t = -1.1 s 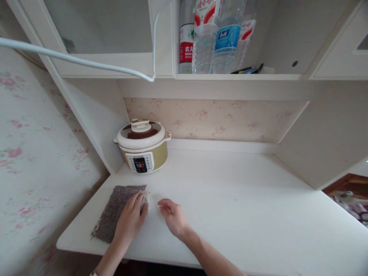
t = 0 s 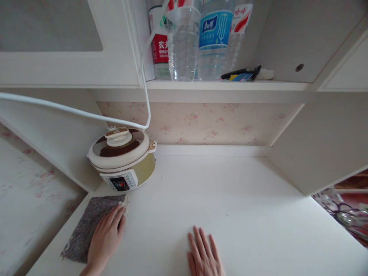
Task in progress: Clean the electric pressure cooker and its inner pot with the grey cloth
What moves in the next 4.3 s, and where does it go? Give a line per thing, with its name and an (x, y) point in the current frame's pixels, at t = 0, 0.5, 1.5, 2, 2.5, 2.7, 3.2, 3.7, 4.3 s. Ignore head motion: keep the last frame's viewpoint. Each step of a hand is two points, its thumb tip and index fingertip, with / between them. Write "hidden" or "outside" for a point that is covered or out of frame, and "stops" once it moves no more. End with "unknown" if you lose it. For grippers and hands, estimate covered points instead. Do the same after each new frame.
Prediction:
left hand: (125, 220)/(127, 207) (124, 222)/(125, 210) (122, 224)/(124, 213) stops
right hand: (190, 253)/(188, 233) (189, 259)/(188, 236) (217, 273)/(211, 252) unknown

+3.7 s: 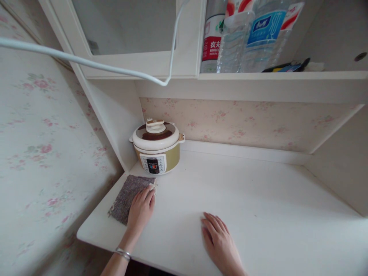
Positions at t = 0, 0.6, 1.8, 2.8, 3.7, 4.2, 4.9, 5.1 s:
electric pressure cooker body: (157, 155) (157, 155) (157, 155) (157, 155) (190, 165) (202, 170) stops
round cooker lid: (155, 133) (155, 133) (155, 133) (155, 133) (191, 140) (205, 145) stops
right hand: (205, 229)/(201, 220) (205, 229)/(201, 220) (205, 226)/(201, 220) (179, 135)/(178, 140) (216, 149)/(217, 152) (238, 143)/(240, 142) (192, 128)/(202, 128) (195, 129)/(202, 128)

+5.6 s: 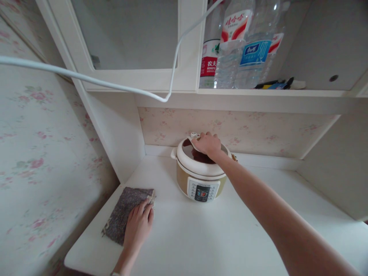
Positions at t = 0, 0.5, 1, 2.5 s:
left hand: (152, 211)/(153, 206) (171, 173)/(171, 171) (174, 152)/(173, 156) (174, 151)/(174, 156)

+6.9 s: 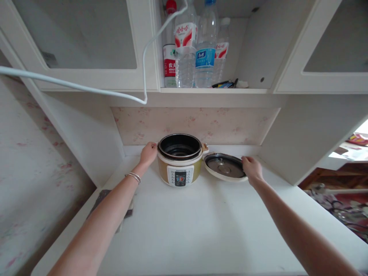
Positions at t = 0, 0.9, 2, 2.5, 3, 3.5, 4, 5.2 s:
grey cloth: (106, 203) (106, 203) (106, 203) (106, 203) (106, 203) (99, 215) (102, 173) (128, 208)
black and gold inner pot: (180, 146) (179, 135) (142, 196) (147, 205) stops
left hand: (155, 146)/(155, 146) (158, 132)/(160, 137) (101, 210)/(104, 211) (116, 211)/(117, 215) (101, 203)/(104, 212) (104, 210)/(102, 210) (100, 180)/(93, 176) (113, 208)/(112, 203)
right hand: (241, 159)/(239, 161) (198, 125)/(199, 130) (174, 192)/(179, 203) (173, 197)/(176, 207) (173, 197)/(175, 210) (186, 225)/(183, 233) (190, 221)/(187, 226) (130, 219)/(131, 207)

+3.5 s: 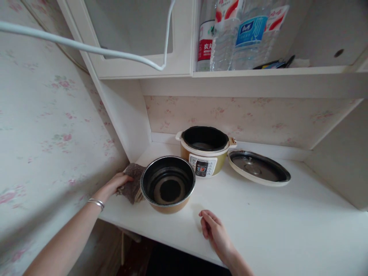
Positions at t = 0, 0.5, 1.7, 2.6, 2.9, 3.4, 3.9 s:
grey cloth: (132, 182) (138, 149) (152, 181) (152, 172) (164, 166) (157, 191) (155, 173)
left hand: (136, 180)/(134, 179) (136, 154)/(131, 149) (143, 179)/(142, 176) (144, 170)/(148, 166) stops
right hand: (204, 211)/(200, 217) (209, 208)/(205, 212) (156, 190)/(157, 181) (164, 181)/(167, 186) (167, 173)/(167, 173) (145, 188)/(151, 187) (153, 162)/(154, 159)

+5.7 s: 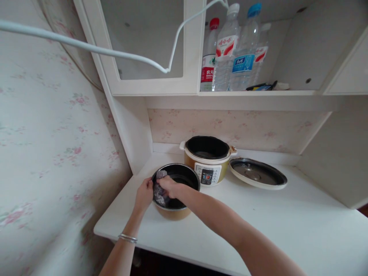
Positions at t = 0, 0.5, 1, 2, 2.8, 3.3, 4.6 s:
grey cloth: hidden (162, 190) (181, 190) (171, 201) (159, 157) (170, 165) (197, 189)

